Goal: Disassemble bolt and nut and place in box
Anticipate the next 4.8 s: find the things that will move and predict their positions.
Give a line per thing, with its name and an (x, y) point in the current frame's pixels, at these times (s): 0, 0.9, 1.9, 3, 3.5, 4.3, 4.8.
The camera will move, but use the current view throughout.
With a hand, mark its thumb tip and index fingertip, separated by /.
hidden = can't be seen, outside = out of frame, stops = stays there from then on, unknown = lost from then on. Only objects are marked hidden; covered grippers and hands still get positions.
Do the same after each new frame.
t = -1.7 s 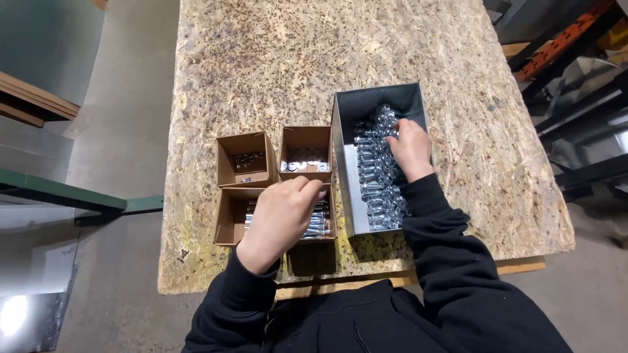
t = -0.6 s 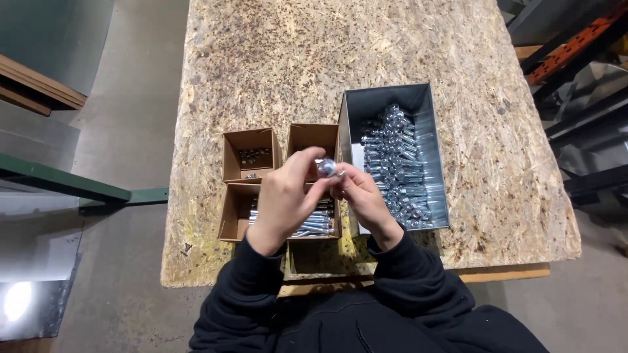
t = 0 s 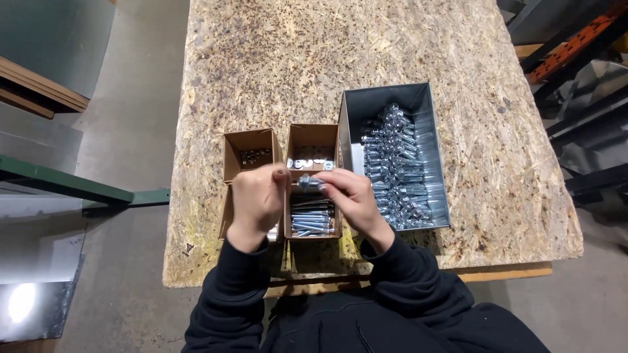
steel anchor bolt: (314, 183) (321, 182) (308, 188) (334, 169) (317, 184) (341, 168) (310, 192)
flat steel washer: (304, 182) (311, 182) (299, 187) (326, 167) (307, 181) hidden hidden
metal anchor sleeve: (315, 184) (322, 182) (308, 188) (335, 170) (318, 184) (340, 167) (269, 192)
left hand: (280, 171)/(287, 192) (305, 180)/(299, 179) (297, 172)/(283, 200) (231, 139)/(223, 162) (307, 187)/(308, 160) (282, 151)/(279, 148) (260, 198)/(260, 192)
right hand: (321, 182)/(309, 179) (327, 181)/(316, 181) (313, 188)/(305, 183) (340, 171)/(331, 166) (322, 183)/(315, 181) (348, 173)/(343, 161) (317, 202)/(310, 189)

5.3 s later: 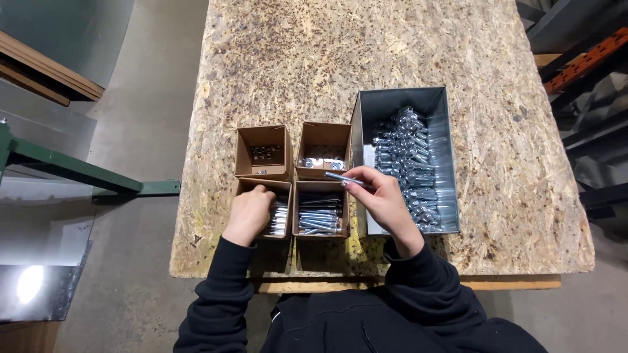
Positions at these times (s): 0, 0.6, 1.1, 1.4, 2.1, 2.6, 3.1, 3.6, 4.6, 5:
steel anchor bolt: hidden hidden hidden hidden hidden (362, 169) (340, 177) (313, 181) (320, 182) (323, 179)
small hex nut: hidden hidden hidden hidden hidden (361, 168) (331, 175) hidden hidden (312, 175)
flat steel washer: hidden hidden hidden hidden hidden (361, 168) (334, 176) hidden hidden (315, 176)
metal anchor sleeve: hidden hidden hidden hidden hidden hidden (342, 178) (313, 181) (320, 182) (324, 180)
left hand: (265, 204)/(270, 205) (210, 188)/(235, 177) (250, 193)/(275, 187) (300, 192)/(320, 183) (370, 174)/(374, 158) (362, 169)/(362, 162) (333, 179)/(323, 180) (302, 162)/(305, 197) (311, 177)/(303, 180) (309, 182)/(313, 170)
right hand: (347, 183)/(343, 178) (345, 184)/(338, 177) (396, 161)/(399, 151) (441, 159)/(440, 147) (406, 160)/(416, 152) (384, 166)/(347, 159) (341, 179)/(335, 172) (320, 181)/(316, 173) (322, 180)/(315, 178) (327, 179)/(318, 175)

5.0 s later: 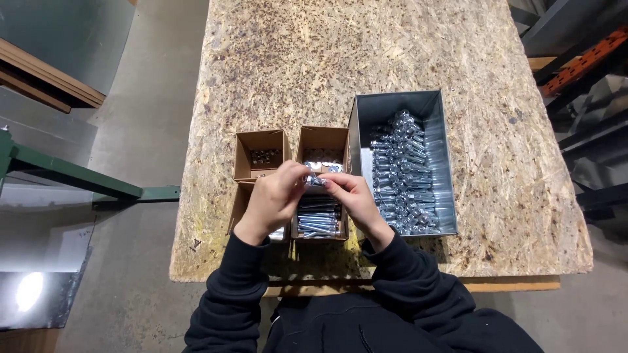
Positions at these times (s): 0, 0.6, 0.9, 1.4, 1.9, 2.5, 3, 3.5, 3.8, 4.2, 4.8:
steel anchor bolt: (319, 180) (315, 181) (320, 175) (311, 180) (317, 179) (334, 171) (338, 172) (374, 156) (370, 155) (323, 188) (339, 179)
flat steel washer: (311, 178) (311, 173) (311, 170) (308, 173) (306, 176) (324, 167) (330, 169) (323, 148) hidden hidden hidden
metal anchor sleeve: (320, 181) (315, 181) (322, 177) (311, 180) (319, 180) (336, 172) (340, 173) (374, 156) (370, 155) (303, 185) hidden
left hand: (305, 184)/(310, 172) (304, 164)/(296, 194) (307, 175)/(307, 160) (299, 167)/(290, 195) (297, 170)/(292, 173) (248, 135)/(243, 161) (330, 175)/(335, 157) (326, 131)/(312, 115) (298, 139)/(294, 133) (298, 189)/(295, 183) (267, 195)/(259, 206)
right hand: (324, 181)/(315, 177) (315, 183)/(315, 175) (322, 179)/(321, 173) (314, 183)/(315, 178) (315, 184)/(318, 175) (333, 175)/(336, 167) (333, 176)/(335, 167) (373, 160)/(376, 152) (372, 163)/(374, 155) (316, 198)/(314, 179) (337, 182)/(335, 176)

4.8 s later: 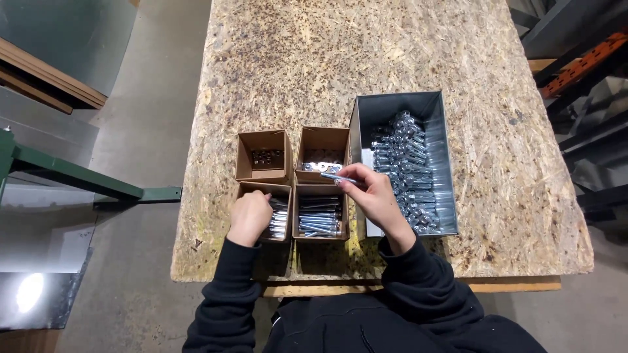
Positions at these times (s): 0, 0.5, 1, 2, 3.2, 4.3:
steel anchor bolt: hidden hidden hidden hidden (366, 172) (340, 183)
small hex nut: hidden hidden hidden hidden (370, 168) (328, 181)
flat steel washer: hidden hidden hidden hidden (365, 171) (334, 182)
left hand: (269, 195)/(260, 206) (261, 188)/(257, 199) (270, 198)/(263, 203) (309, 185)/(309, 186) (355, 176)/(357, 160) (324, 183)/(323, 176)
right hand: (339, 181)/(337, 175) (344, 179)/(342, 173) (347, 180)/(344, 172) (440, 144)/(442, 131) (371, 165)/(359, 173) (343, 189)/(335, 181)

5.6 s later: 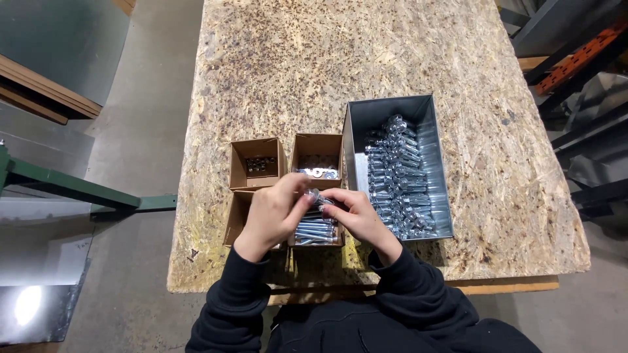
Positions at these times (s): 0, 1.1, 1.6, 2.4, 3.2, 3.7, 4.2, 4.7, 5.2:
steel anchor bolt: (323, 200) (329, 197) (326, 201) (366, 178) (324, 202) (332, 195) (333, 194) (319, 196) hidden
flat steel washer: (315, 197) (320, 193) (318, 198) (313, 151) hidden hidden hidden hidden hidden
metal anchor sleeve: (325, 201) (331, 198) (328, 201) (367, 179) (316, 199) (261, 207) hidden hidden hidden
left hand: (311, 196)/(310, 182) (242, 150)/(235, 147) (317, 205)/(322, 185) (322, 153)/(312, 140) (311, 202)/(314, 190) (253, 208)/(246, 211) (262, 204)/(255, 212) (249, 193)/(251, 193) (277, 200)/(278, 199)
right hand: (321, 208)/(314, 202) (328, 204)/(321, 197) (325, 207)/(319, 199) (364, 183)/(358, 173) (318, 212)/(311, 193) (329, 202)/(322, 193) (332, 201)/(325, 194) (322, 204)/(316, 193) (403, 172)/(401, 163)

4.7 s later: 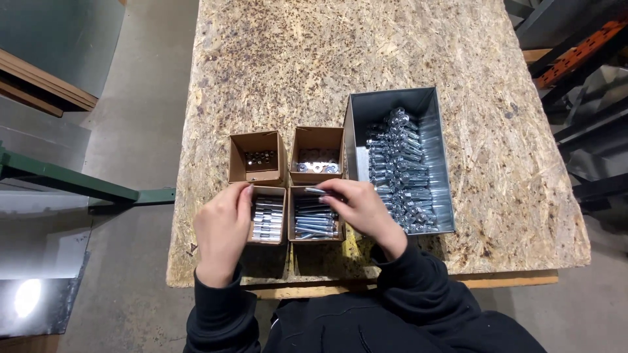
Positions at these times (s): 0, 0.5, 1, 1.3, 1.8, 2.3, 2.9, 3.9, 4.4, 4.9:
steel anchor bolt: hidden hidden hidden hidden (405, 163) (396, 172) (341, 189) (310, 199) stops
left hand: (248, 188)/(250, 187) (277, 195)/(279, 194) (314, 215)/(319, 211) (309, 204)/(314, 204) (317, 199)/(326, 193) (343, 186)/(350, 173) (332, 186)/(331, 181) (292, 182)/(294, 214) (298, 190)/(294, 201) (300, 190)/(295, 192)
right hand: (323, 199)/(317, 188) (406, 166)/(404, 157) (429, 168)/(424, 161) (438, 166)/(435, 156) (402, 171)/(404, 161) (402, 158)/(397, 144) (342, 196)/(329, 182) (316, 202)/(310, 195) (322, 202)/(312, 196) (320, 202)/(306, 200)

